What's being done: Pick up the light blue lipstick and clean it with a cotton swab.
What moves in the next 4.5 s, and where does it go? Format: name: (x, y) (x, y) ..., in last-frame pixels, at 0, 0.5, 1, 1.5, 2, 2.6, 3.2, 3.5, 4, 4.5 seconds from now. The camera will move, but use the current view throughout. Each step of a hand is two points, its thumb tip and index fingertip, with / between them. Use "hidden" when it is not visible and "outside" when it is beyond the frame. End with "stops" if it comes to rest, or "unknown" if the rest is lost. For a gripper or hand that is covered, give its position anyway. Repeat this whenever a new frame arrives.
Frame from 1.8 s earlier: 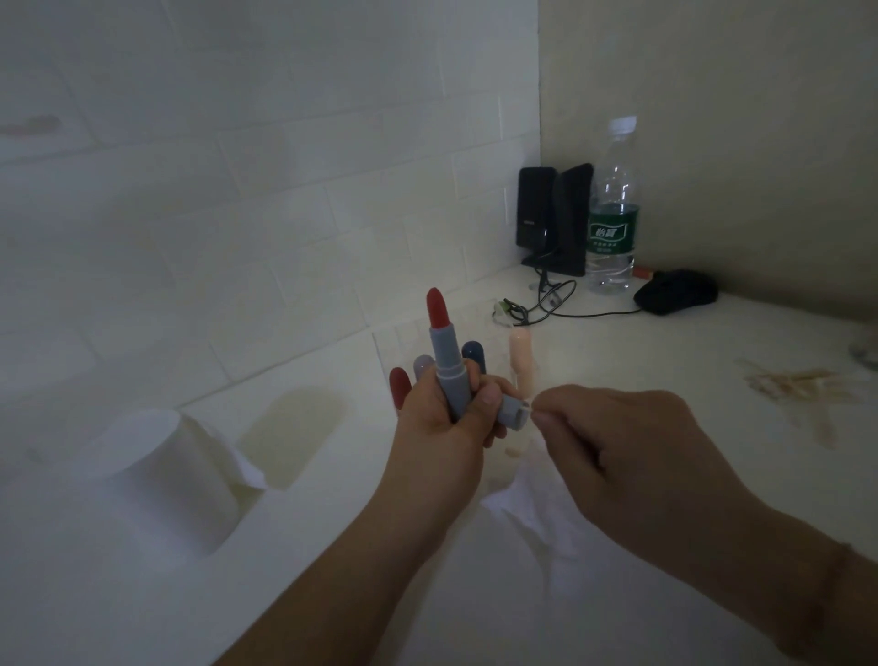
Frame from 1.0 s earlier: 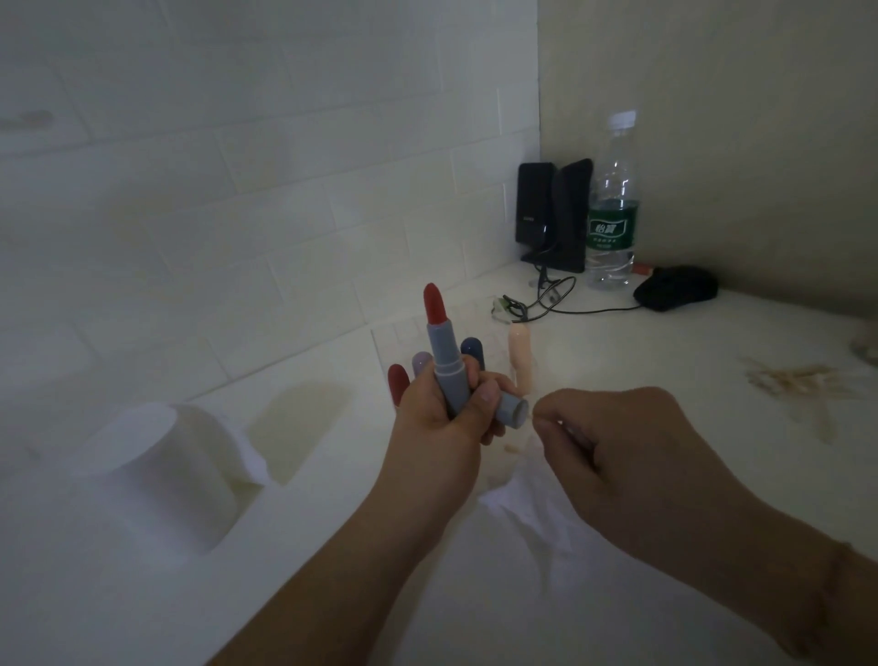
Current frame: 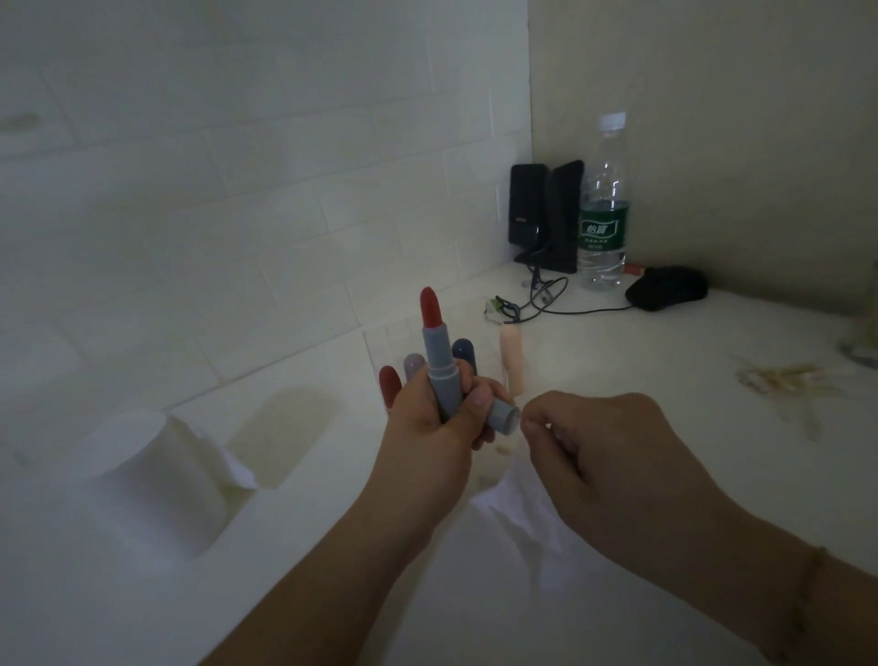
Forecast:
light blue lipstick with red tip: (440, 357) (439, 357) (426, 354) (407, 345) (407, 344) (395, 344) (396, 350) (405, 340) (319, 293) outside
light blue lipstick cap: (501, 415) (498, 416) (487, 408) (470, 401) (470, 401) (460, 399) (441, 386) (458, 399) (391, 337) (113, 348)
wooden cotton swab: (524, 419) (522, 429) (507, 433) (506, 427) (507, 428) (501, 436) (568, 380) (593, 417) (592, 425) (591, 436)
left hand: (483, 382)/(488, 388) (481, 383)/(488, 390) (468, 375)/(478, 383) (447, 370)/(454, 376) (449, 372)/(457, 383) (437, 367)/(464, 381) (455, 382)/(443, 366) (456, 375)/(450, 376) (379, 322)/(364, 329) (100, 337)/(65, 347)
right hand: (523, 424)/(545, 456) (522, 438)/(540, 466) (514, 441)/(537, 462) (520, 429)/(549, 462) (523, 431)/(562, 462) (516, 445)/(555, 475) (581, 380)/(580, 389) (605, 410)/(613, 420) (521, 390)/(511, 383) (163, 467)/(200, 463)

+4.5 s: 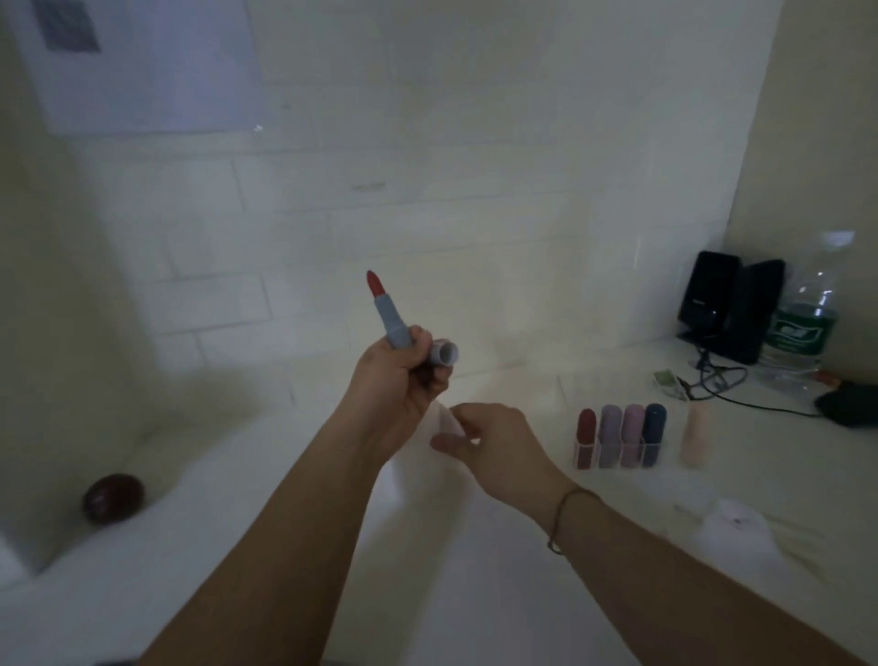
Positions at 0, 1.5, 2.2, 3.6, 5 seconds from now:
light blue lipstick with red tip: (391, 316) (469, 324) (574, 318) (586, 373) (614, 384)
light blue lipstick cap: (442, 353) hidden (636, 351) (640, 398) (671, 413)
small piece of white tissue: (450, 423) (521, 476) (783, 462) (713, 490) (711, 481)
white toilet paper roll: (423, 450) (487, 463) (469, 453) stops
left hand: (429, 343)/(425, 347) (478, 352)/(474, 350) (622, 343)/(625, 356) (615, 377)/(628, 380) (646, 389)/(654, 389)
right hand: (431, 438)/(448, 442) (538, 483)/(524, 484) (775, 475)/(760, 434) (722, 476)/(713, 436) (673, 475)/(671, 462)

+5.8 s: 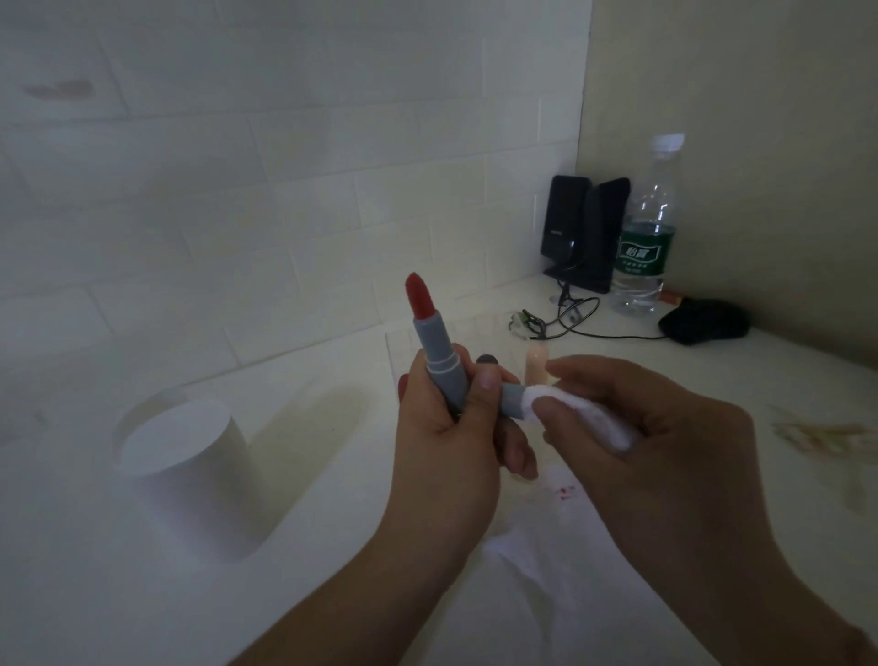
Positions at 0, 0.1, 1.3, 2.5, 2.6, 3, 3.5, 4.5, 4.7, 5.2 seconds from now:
light blue lipstick with red tip: (438, 347) (434, 351) (451, 366) (425, 354) (414, 356) (446, 376) (429, 361) (422, 363) (426, 366) (448, 376)
light blue lipstick cap: (510, 400) (510, 402) (518, 419) (513, 401) (501, 401) (533, 425) (515, 406) (507, 411) (510, 417) (532, 433)
small piece of white tissue: (576, 415) (571, 417) (568, 433) (560, 413) (552, 411) (570, 423) (549, 415) (529, 428) (535, 427) (539, 421)
left hand: (478, 363)/(477, 370) (478, 364)/(482, 374) (497, 374)/(506, 401) (499, 358)/(505, 398) (481, 367)/(492, 390) (516, 386)/(520, 404) (502, 366)/(520, 399) (480, 374)/(504, 399) (488, 377)/(508, 399) (513, 391)/(532, 416)
right hand: (530, 402)/(538, 373) (535, 409)/(531, 390) (525, 427)/(530, 434) (571, 394)/(573, 406) (539, 439)/(552, 408) (534, 420)/(563, 427) (533, 437)/(552, 427) (525, 454)/(539, 449) (537, 435)/(556, 444) (524, 434)/(535, 485)

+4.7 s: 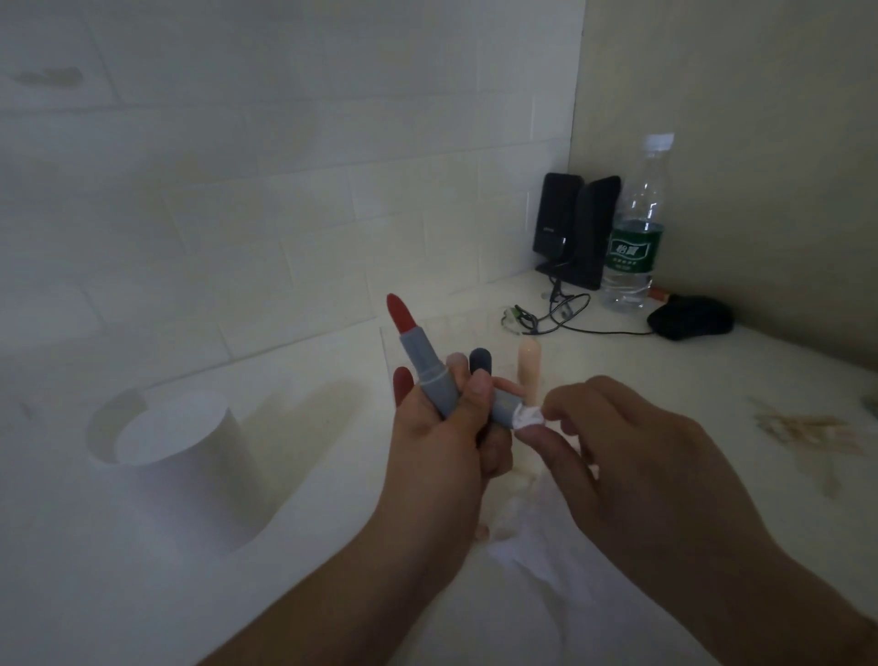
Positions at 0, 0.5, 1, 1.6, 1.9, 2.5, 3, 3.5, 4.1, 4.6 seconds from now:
light blue lipstick with red tip: (423, 358) (444, 367) (429, 351) (441, 367) (443, 367) (437, 364) (419, 357) (439, 371) (448, 376) (463, 365)
light blue lipstick cap: (503, 408) (526, 423) (517, 396) (514, 422) (516, 421) (528, 413) (506, 399) (517, 420) (529, 427) (550, 416)
small piece of white tissue: (528, 417) (532, 411) (536, 404) (529, 437) (528, 433) (525, 419) (523, 406) (533, 428) (542, 428) hidden
left hand: (483, 369)/(502, 390) (508, 381)/(526, 406) (505, 350)/(531, 384) (498, 381)/(514, 396) (494, 384)/(509, 399) (510, 383)/(524, 407) (491, 366)/(499, 381) (493, 385)/(508, 394) (501, 389)/(527, 411) (542, 384)/(544, 407)
right hand: (531, 424)/(548, 434) (518, 424)/(528, 472) (531, 402)/(557, 449) (536, 455)/(546, 457) (546, 455)/(543, 464) (531, 420)/(532, 471) (551, 388)/(554, 417) (540, 426)/(550, 433) (524, 425)/(529, 456) (571, 437)/(598, 444)

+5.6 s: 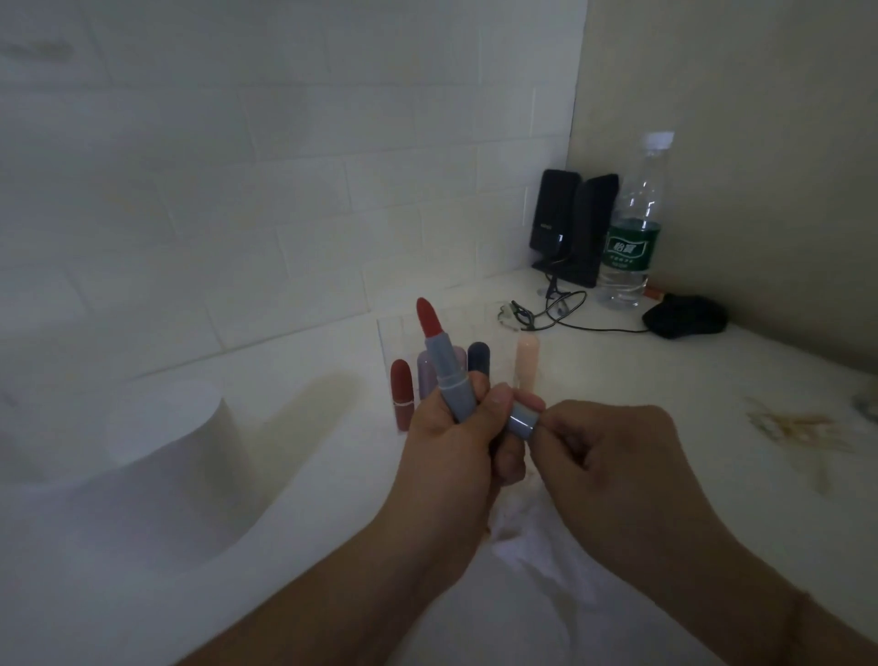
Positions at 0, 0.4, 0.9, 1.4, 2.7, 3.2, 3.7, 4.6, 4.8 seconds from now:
light blue lipstick with red tip: (446, 363) (463, 358) (392, 331) (387, 347) (406, 353) (396, 352) (399, 350) (416, 341) (417, 342)
light blue lipstick cap: (520, 420) (551, 411) (484, 365) (465, 363) (452, 369) (457, 371) (462, 373) (483, 385) (485, 386)
small piece of white tissue: hidden (578, 421) (553, 387) (544, 399) (620, 381) (640, 421) stops
left hand: (505, 385)/(540, 405) (538, 393)/(537, 408) (462, 344)/(461, 340) (451, 352)/(446, 352) (454, 361)/(473, 367) (448, 351)/(458, 365) (452, 348)/(462, 365) (466, 348)/(480, 363) (469, 350)/(483, 363)
right hand: (529, 415)/(546, 478) (572, 420)/(605, 438) (592, 408)/(612, 432) (580, 412)/(586, 452) (635, 375)/(637, 372) (588, 437)/(589, 436) (583, 444)/(588, 452) (769, 403)/(781, 417) (774, 404)/(777, 415)

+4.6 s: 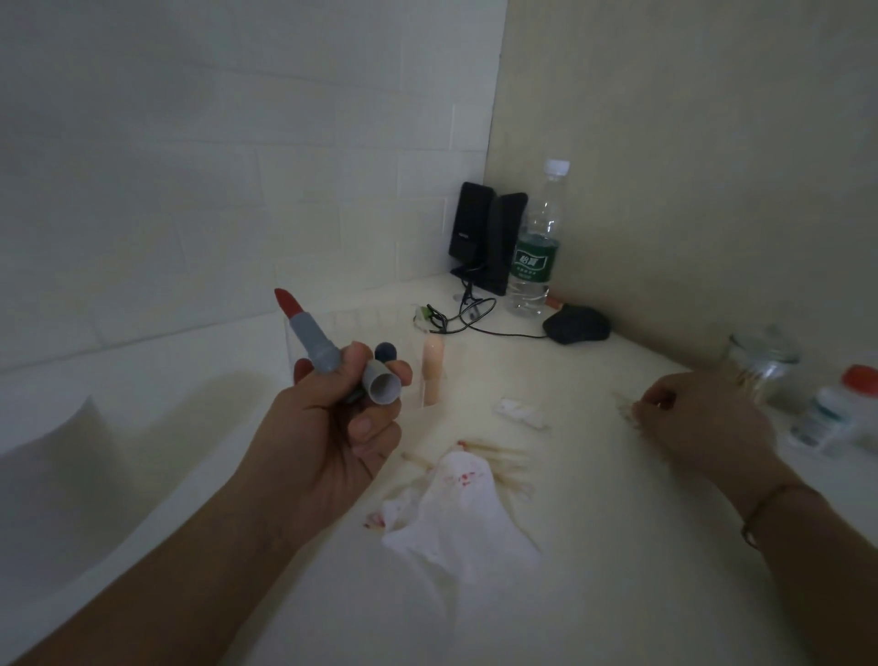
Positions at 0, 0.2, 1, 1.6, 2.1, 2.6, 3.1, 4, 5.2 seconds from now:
light blue lipstick with red tip: (314, 339) (316, 340) (293, 335) (308, 340) (312, 338) (316, 344) (318, 344) (318, 346) (317, 338)
wooden cotton swab: (628, 404) (625, 401) (453, 331) (445, 376) (411, 403) (443, 402) (446, 421) (437, 403) (430, 411)
left hand: (365, 347)/(378, 362) (369, 349)/(381, 361) (350, 339)/(362, 336) (357, 349)/(376, 356) (360, 348)/(376, 364) (369, 353)/(382, 367) (373, 355)/(394, 373) (374, 354)/(390, 370) (371, 353)/(376, 377)
right hand: (633, 400)/(641, 411) (637, 401)/(638, 410) (445, 343)/(432, 366) (413, 391)/(413, 386) (405, 409)/(400, 421) (418, 395)/(416, 404) (415, 413)/(412, 426) (413, 399)/(412, 413) (402, 392)/(398, 410)

